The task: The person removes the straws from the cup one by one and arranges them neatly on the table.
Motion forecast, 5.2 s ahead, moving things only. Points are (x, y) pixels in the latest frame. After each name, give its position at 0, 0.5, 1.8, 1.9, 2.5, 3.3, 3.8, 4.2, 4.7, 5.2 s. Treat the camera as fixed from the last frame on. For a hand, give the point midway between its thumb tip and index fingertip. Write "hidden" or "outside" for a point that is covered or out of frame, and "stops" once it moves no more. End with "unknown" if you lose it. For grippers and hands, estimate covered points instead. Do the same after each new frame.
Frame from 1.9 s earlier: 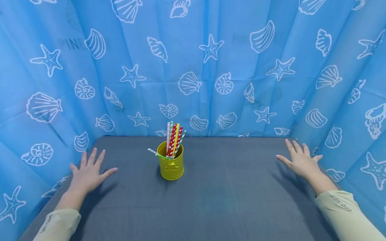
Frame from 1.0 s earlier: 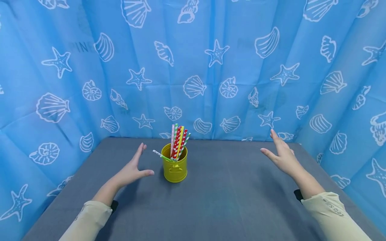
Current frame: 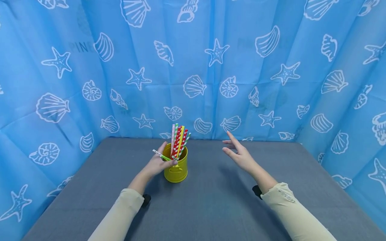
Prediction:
green and white striped straw: (185, 146) (185, 146) (182, 144) (183, 143) (199, 130) (216, 138) (212, 145) (210, 153) (207, 157) (207, 157)
right hand: (229, 140) (205, 138) (188, 137) (190, 135) (211, 115) (224, 118) (221, 127) (215, 135) (211, 141) (209, 145)

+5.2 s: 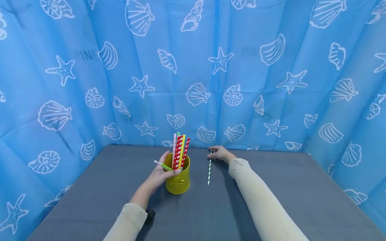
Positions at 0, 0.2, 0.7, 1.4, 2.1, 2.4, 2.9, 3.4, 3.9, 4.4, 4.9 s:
teal and white striped straw: hidden hidden hidden hidden hidden hidden hidden hidden (182, 169) (185, 166) (191, 160)
right hand: (212, 153) (213, 156) (212, 162) (212, 160) (212, 159) (215, 158) (205, 156) (190, 165) (185, 168) (189, 166) (198, 154)

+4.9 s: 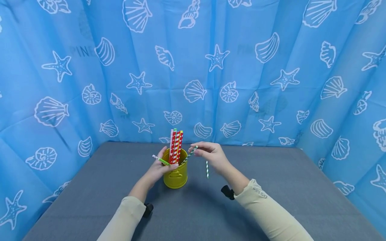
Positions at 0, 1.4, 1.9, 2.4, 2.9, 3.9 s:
teal and white striped straw: (189, 155) (219, 148) (214, 150) (213, 153) (215, 161) (212, 159)
right hand: (195, 149) (232, 120) (227, 130) (225, 137) (222, 144) (217, 149)

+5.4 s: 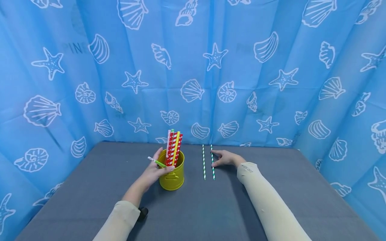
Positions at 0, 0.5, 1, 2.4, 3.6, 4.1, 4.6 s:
solid red straw: hidden hidden hidden (178, 157) (219, 144) (227, 151) (229, 153)
right hand: (215, 158) (217, 154) (201, 146) (183, 153) (231, 123) (234, 132) (235, 132)

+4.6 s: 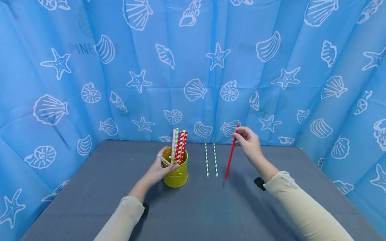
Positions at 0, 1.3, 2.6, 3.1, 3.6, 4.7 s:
solid red straw: (232, 151) (225, 161) stops
right hand: (238, 131) (226, 146) (225, 155) (223, 155) (225, 153) (209, 149)

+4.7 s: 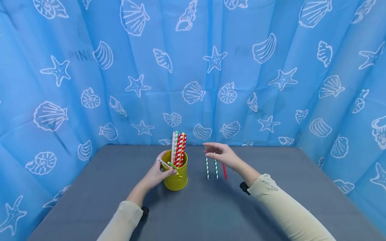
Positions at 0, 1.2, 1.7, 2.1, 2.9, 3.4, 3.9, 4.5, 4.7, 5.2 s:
solid lime green straw: (173, 166) (173, 166) (172, 165) (175, 165) (180, 162) (191, 152) (205, 143) (221, 150) (226, 150) (231, 155)
right hand: (208, 150) (176, 165) (177, 167) (179, 167) (185, 163) (196, 146) (214, 126) (224, 133) (229, 134) (233, 139)

